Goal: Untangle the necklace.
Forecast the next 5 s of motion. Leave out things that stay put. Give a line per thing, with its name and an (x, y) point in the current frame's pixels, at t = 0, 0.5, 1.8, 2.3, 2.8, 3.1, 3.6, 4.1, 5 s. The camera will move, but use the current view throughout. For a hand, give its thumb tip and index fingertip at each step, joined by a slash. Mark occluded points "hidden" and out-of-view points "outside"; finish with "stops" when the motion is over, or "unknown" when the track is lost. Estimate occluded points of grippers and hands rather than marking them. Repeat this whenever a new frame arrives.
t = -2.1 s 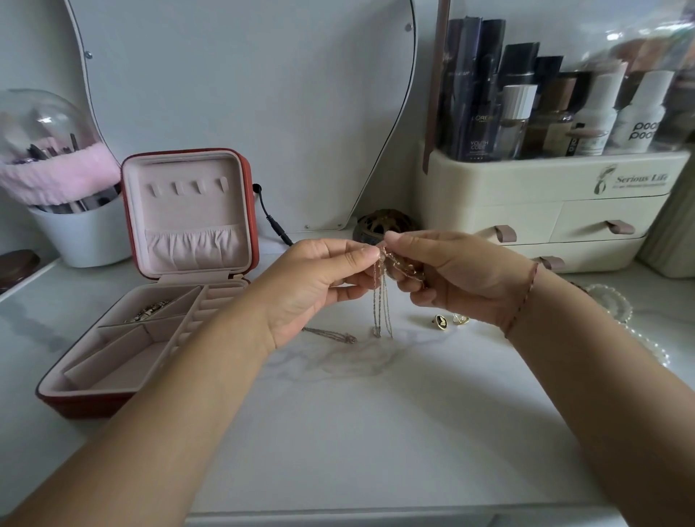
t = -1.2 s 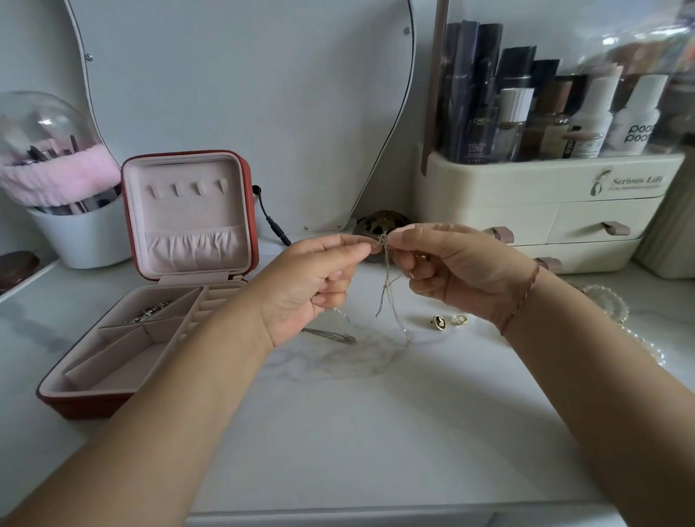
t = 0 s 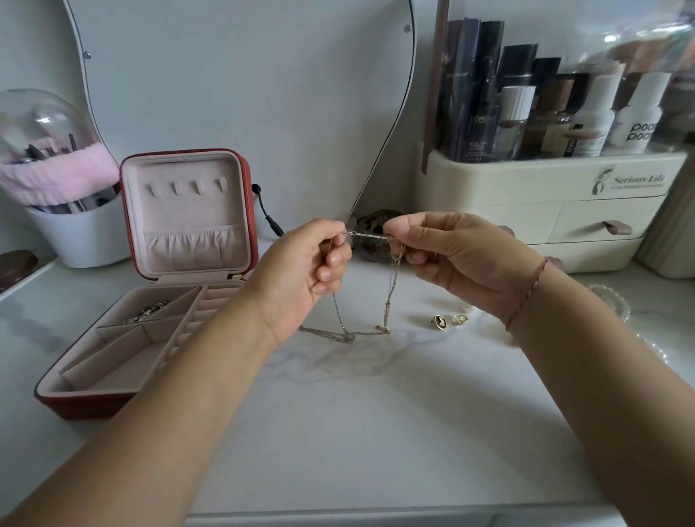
tangled thin chain necklaces: (386, 277) (392, 277) (381, 252) (379, 243) (382, 241) (391, 245) (404, 272) (395, 285) (378, 273)
left hand: (340, 228)/(337, 242) (382, 246)/(390, 243) (366, 229)/(363, 258) (353, 212)/(326, 235) (326, 297)/(324, 259) (335, 314)/(341, 277) (394, 318)/(400, 293) (389, 250)/(401, 249) (353, 221)/(352, 225)
right hand: (391, 233)/(383, 234) (394, 228)/(397, 217) (414, 207)/(415, 195) (417, 217)/(417, 211) (433, 195)/(425, 193) (442, 186)/(437, 182) (396, 219)/(402, 209) (391, 228)/(392, 218) (390, 235)/(388, 242)

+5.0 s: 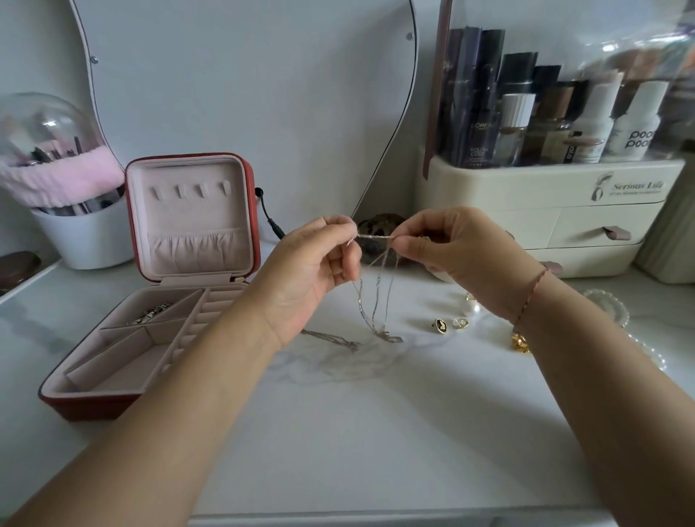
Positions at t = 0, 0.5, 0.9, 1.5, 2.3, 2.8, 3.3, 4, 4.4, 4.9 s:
tangled thin chain necklaces: (380, 277) (392, 251) (388, 232) (376, 241) (399, 268) (397, 289) (380, 291) (381, 290) (378, 280) (380, 289)
left hand: (355, 225)/(354, 229) (360, 233)/(357, 223) (335, 234)/(326, 225) (309, 208)/(296, 214) (346, 276)/(371, 292) (392, 264)/(404, 266) (380, 256)/(387, 261) (375, 260)/(387, 263) (365, 257)/(382, 258) (386, 249)/(387, 255)
right hand: (392, 240)/(390, 246) (421, 194)/(423, 206) (445, 181)/(451, 191) (429, 204)/(428, 210) (415, 212)/(402, 221) (396, 231)/(370, 238) (390, 255)/(378, 247) (386, 254)/(378, 252) (393, 231)/(394, 240) (384, 232)/(393, 250)

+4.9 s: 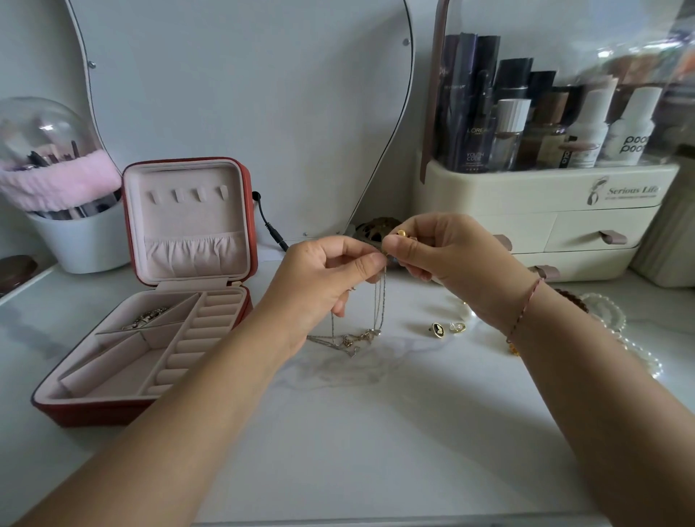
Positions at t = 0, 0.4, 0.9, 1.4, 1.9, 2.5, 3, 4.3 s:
tangled thin chain necklaces: (377, 293) (369, 297) (373, 300) (374, 282) (376, 283) (383, 286) (378, 284) (363, 288)
left hand: (382, 254)/(383, 260) (379, 264)/(383, 264) (375, 257)/(384, 263) (360, 260)/(376, 263) (357, 241)/(359, 242) (379, 256)/(384, 257) (368, 252)/(378, 249) (363, 264)/(348, 263)
right hand: (380, 237)/(389, 255) (375, 245)/(386, 261) (371, 256)/(394, 277) (394, 225)/(402, 242) (389, 250)/(408, 243) (387, 236)/(405, 235) (387, 238)/(404, 236) (384, 241)/(389, 243)

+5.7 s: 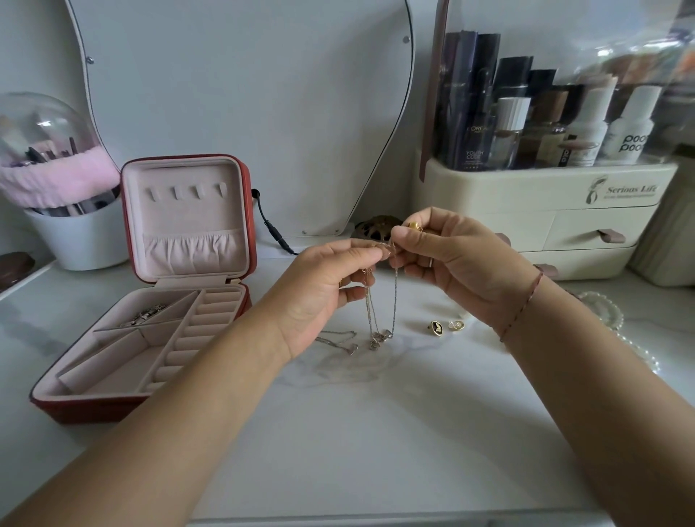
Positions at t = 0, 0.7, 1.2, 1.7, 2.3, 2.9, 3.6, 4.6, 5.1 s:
tangled thin chain necklaces: (380, 285) (382, 285) (384, 282) (407, 277) (394, 286) (377, 268) (386, 270) (375, 273) (370, 269)
left hand: (385, 255)/(396, 259) (389, 255)/(397, 264) (401, 269)/(381, 266) (371, 257)/(391, 249) (389, 259)/(396, 264) (349, 227)/(350, 244) (370, 256)/(357, 253) (368, 243)/(373, 221) (364, 235)/(367, 213)
right hand: (395, 232)/(406, 233) (392, 227)/(407, 228) (393, 223)/(410, 224) (403, 214)/(425, 216) (392, 230)/(405, 229) (411, 209)/(425, 215) (404, 210)/(422, 215) (381, 242)/(383, 248) (379, 245)/(393, 236)

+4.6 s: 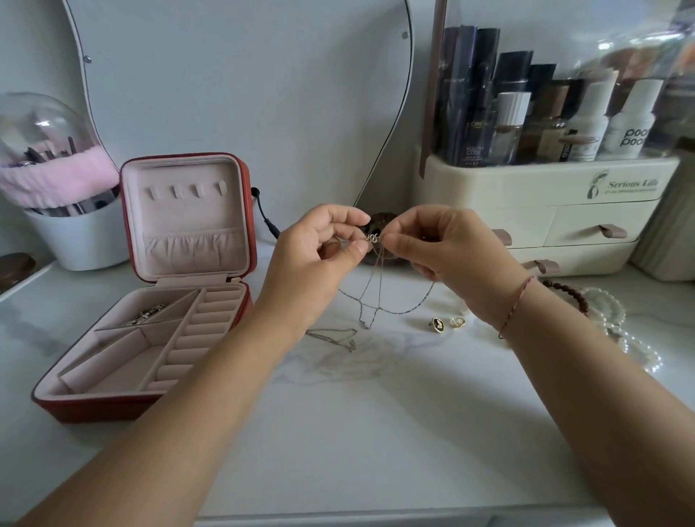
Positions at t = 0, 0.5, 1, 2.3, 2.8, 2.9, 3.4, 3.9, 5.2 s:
tangled thin chain necklaces: (376, 269) (371, 266) (375, 260) (370, 267) (374, 263) (375, 264) (382, 263) (380, 256) (381, 262)
left hand: (368, 240)/(373, 218) (365, 232)/(367, 210) (366, 232)/(370, 215) (359, 228)/(353, 215) (367, 233)/(364, 222) (369, 237)/(369, 223) (361, 243)/(376, 229) (361, 248)/(368, 239) (377, 235)/(386, 236)
right hand: (381, 239)/(383, 244) (379, 242)/(393, 232) (366, 248)/(392, 237) (370, 231)/(374, 242) (381, 224)/(386, 240) (388, 215)/(394, 233) (400, 204)/(401, 218) (409, 188)/(424, 231) (409, 210)/(408, 186)

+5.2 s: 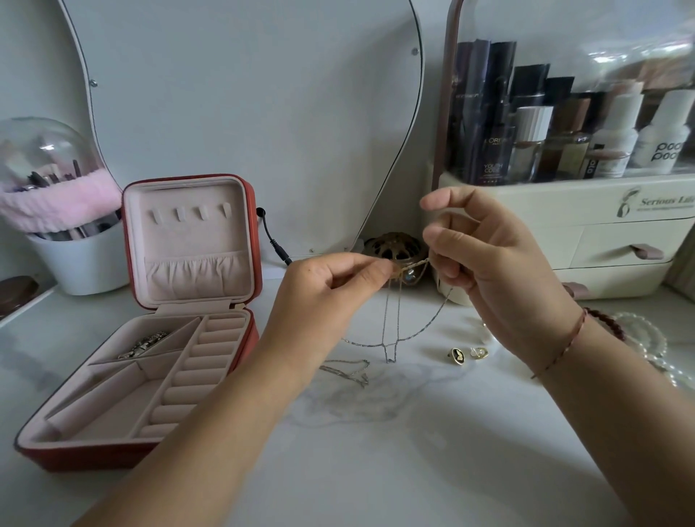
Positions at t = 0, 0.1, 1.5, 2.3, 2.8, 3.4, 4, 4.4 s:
left hand: (391, 261)/(401, 262) (401, 267)/(407, 266) (372, 272)/(386, 267) (384, 266)/(391, 261) (370, 256)/(369, 266) (355, 247)/(360, 261) (399, 271)/(398, 267) (392, 270)/(396, 269)
right hand: (427, 235)/(425, 208) (423, 234)/(421, 208) (421, 225)/(423, 244) (424, 221)/(423, 243) (418, 229)/(426, 242) (396, 261)/(393, 260) (398, 258)/(390, 262) (390, 256)/(383, 262)

